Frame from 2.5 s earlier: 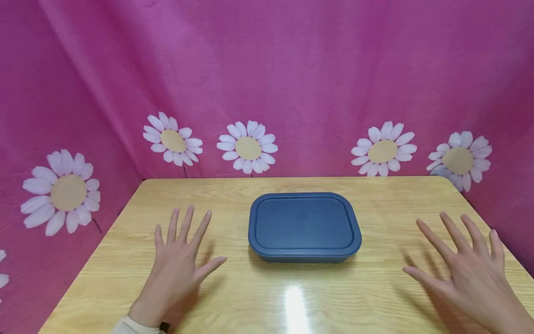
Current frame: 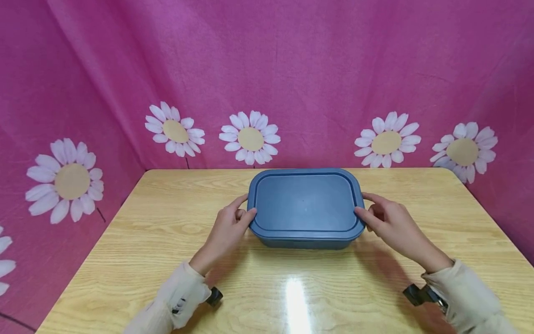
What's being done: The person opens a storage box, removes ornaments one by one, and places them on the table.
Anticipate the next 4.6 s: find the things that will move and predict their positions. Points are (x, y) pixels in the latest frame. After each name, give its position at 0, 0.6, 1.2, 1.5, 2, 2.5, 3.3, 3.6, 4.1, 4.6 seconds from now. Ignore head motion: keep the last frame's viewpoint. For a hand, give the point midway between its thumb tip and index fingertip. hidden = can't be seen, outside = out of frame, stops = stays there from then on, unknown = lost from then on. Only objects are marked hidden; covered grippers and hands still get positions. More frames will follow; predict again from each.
blue box lid: (306, 203) (310, 229) (315, 271) (315, 288) (311, 294) stops
left hand: (259, 199) (258, 220) (261, 259) (261, 281) (260, 284) (258, 286) (249, 229) (252, 214) (261, 209) (263, 212)
right hand: (355, 201) (362, 229) (371, 272) (374, 292) (367, 293) (361, 284) (349, 259) (338, 233) (318, 217) (308, 220)

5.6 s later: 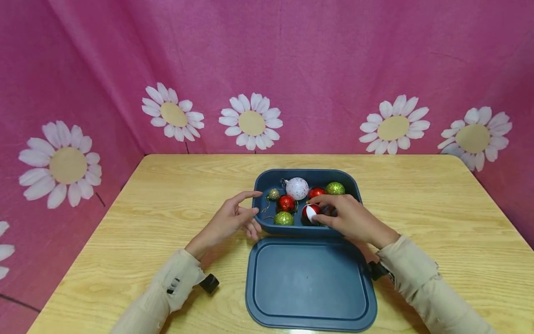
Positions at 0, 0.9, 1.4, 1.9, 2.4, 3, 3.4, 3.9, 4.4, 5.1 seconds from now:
red and white striped ornament: (311, 213) (329, 204) (350, 191) (361, 186) (378, 184) (393, 194) (397, 199) (398, 203) (396, 206) (399, 203)
right hand: (311, 210) (329, 202) (352, 189) (363, 183) (377, 183) (391, 191) (396, 195) (396, 198) (398, 198) (379, 191)

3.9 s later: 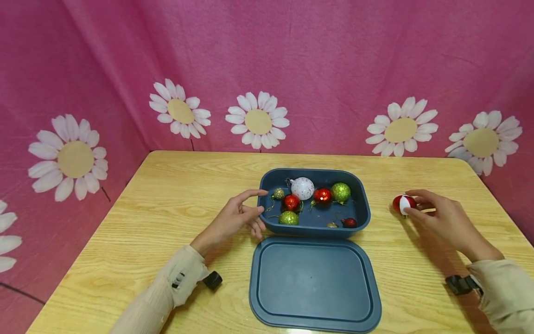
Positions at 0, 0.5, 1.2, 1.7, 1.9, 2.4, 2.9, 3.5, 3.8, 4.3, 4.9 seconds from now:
small dark red ornament: (350, 223) (350, 223) (350, 223) (350, 223) (350, 223) (350, 223) (345, 220) (340, 217) (337, 216) (334, 217) (333, 211)
right hand: (403, 201) (404, 201) (386, 193) (360, 194) (353, 200) (341, 209) (338, 219) (330, 221) (328, 221) (328, 216) (329, 208)

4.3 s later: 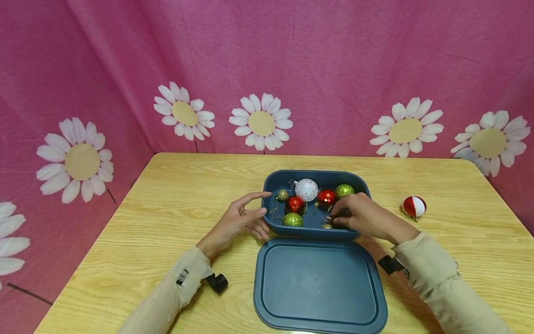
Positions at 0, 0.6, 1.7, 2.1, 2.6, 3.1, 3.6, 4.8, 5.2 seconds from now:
small dark red ornament: (338, 218) (337, 213) (355, 210) (373, 206) (400, 203) (409, 214) (407, 216) (398, 215) (398, 215)
right hand: (333, 217) (333, 210) (352, 207) (369, 203) (397, 200) (405, 209) (403, 212) (402, 207) (389, 199)

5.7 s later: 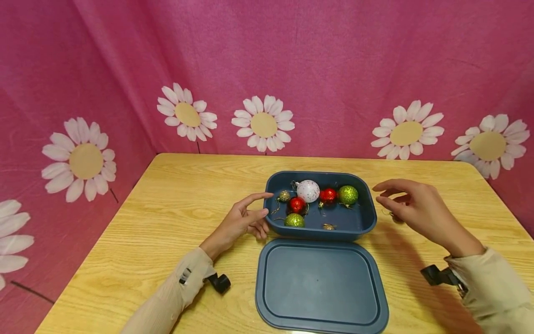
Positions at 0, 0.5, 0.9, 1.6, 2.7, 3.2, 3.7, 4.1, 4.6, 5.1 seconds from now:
small gold glitter ornament: (330, 227) (330, 227) (330, 227) (330, 227) (323, 226) (325, 225) (327, 223) (328, 222) (329, 216) (329, 215)
right hand: (373, 195) (359, 192) (346, 199) (325, 211) (319, 217) (320, 223) (324, 223) (326, 219) (328, 214) (329, 213)

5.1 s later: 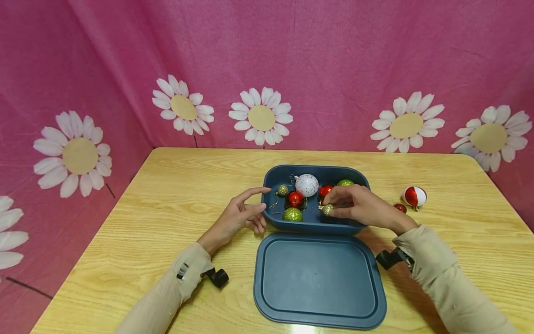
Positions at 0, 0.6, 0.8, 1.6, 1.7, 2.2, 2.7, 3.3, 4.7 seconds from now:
small gold glitter ornament: (327, 210) (329, 206) (330, 207) (351, 206) (352, 207) (358, 206) (371, 209) (394, 206) (418, 211)
right hand: (327, 208) (329, 205) (330, 205) (348, 205) (350, 206) (355, 205) (368, 207) (389, 206) (414, 209)

